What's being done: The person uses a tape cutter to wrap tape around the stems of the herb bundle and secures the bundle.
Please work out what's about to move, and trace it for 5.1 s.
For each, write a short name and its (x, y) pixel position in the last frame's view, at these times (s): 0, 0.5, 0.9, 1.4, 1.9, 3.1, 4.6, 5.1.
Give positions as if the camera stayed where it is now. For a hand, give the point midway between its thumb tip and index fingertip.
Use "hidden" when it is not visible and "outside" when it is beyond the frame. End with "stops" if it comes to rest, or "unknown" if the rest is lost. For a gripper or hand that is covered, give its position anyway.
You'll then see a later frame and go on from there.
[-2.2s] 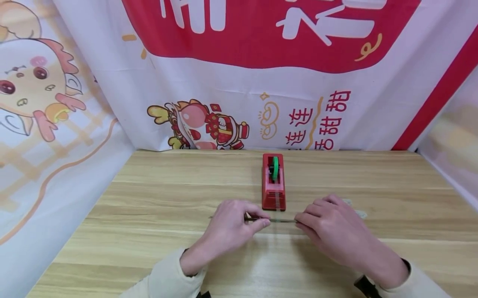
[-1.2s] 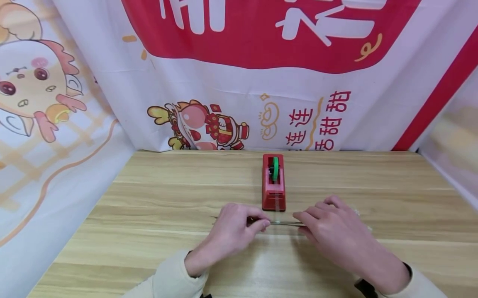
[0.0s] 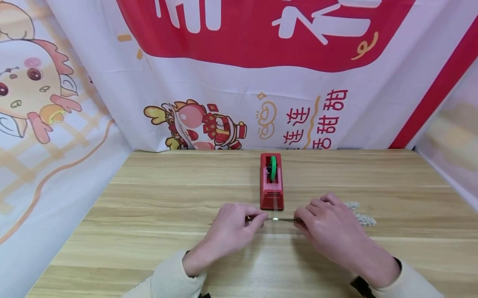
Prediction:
right hand: (291, 222) (290, 223) (292, 224) (291, 221) (287, 218) (289, 216) stops

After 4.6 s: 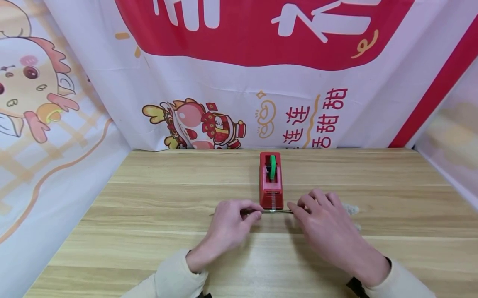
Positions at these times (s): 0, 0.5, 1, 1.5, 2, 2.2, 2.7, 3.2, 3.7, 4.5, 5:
left hand: (258, 213) (259, 210) (258, 213) (260, 210) (259, 208) (259, 208) (260, 207) (260, 206) (260, 206) (260, 200) (258, 202)

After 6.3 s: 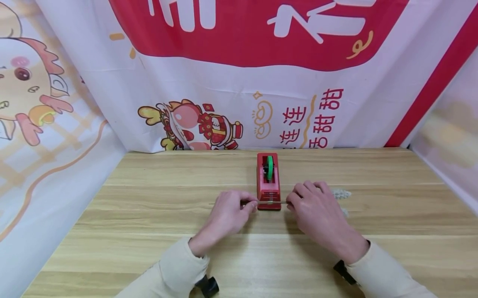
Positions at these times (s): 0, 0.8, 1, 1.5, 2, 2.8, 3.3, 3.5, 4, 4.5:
left hand: (254, 203) (255, 203) (255, 202) (255, 202) (259, 188) stops
right hand: (285, 204) (282, 207) (279, 206) (266, 201) stops

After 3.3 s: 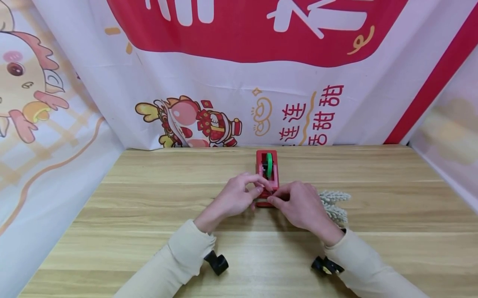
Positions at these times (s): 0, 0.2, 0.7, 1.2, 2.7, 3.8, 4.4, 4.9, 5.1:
dried herb bundle: (281, 199) (281, 199) (281, 199) (282, 198) (291, 187) stops
right hand: (265, 199) (265, 199) (265, 199) (266, 200) (273, 188) (272, 191) (272, 192) (272, 190) (275, 188)

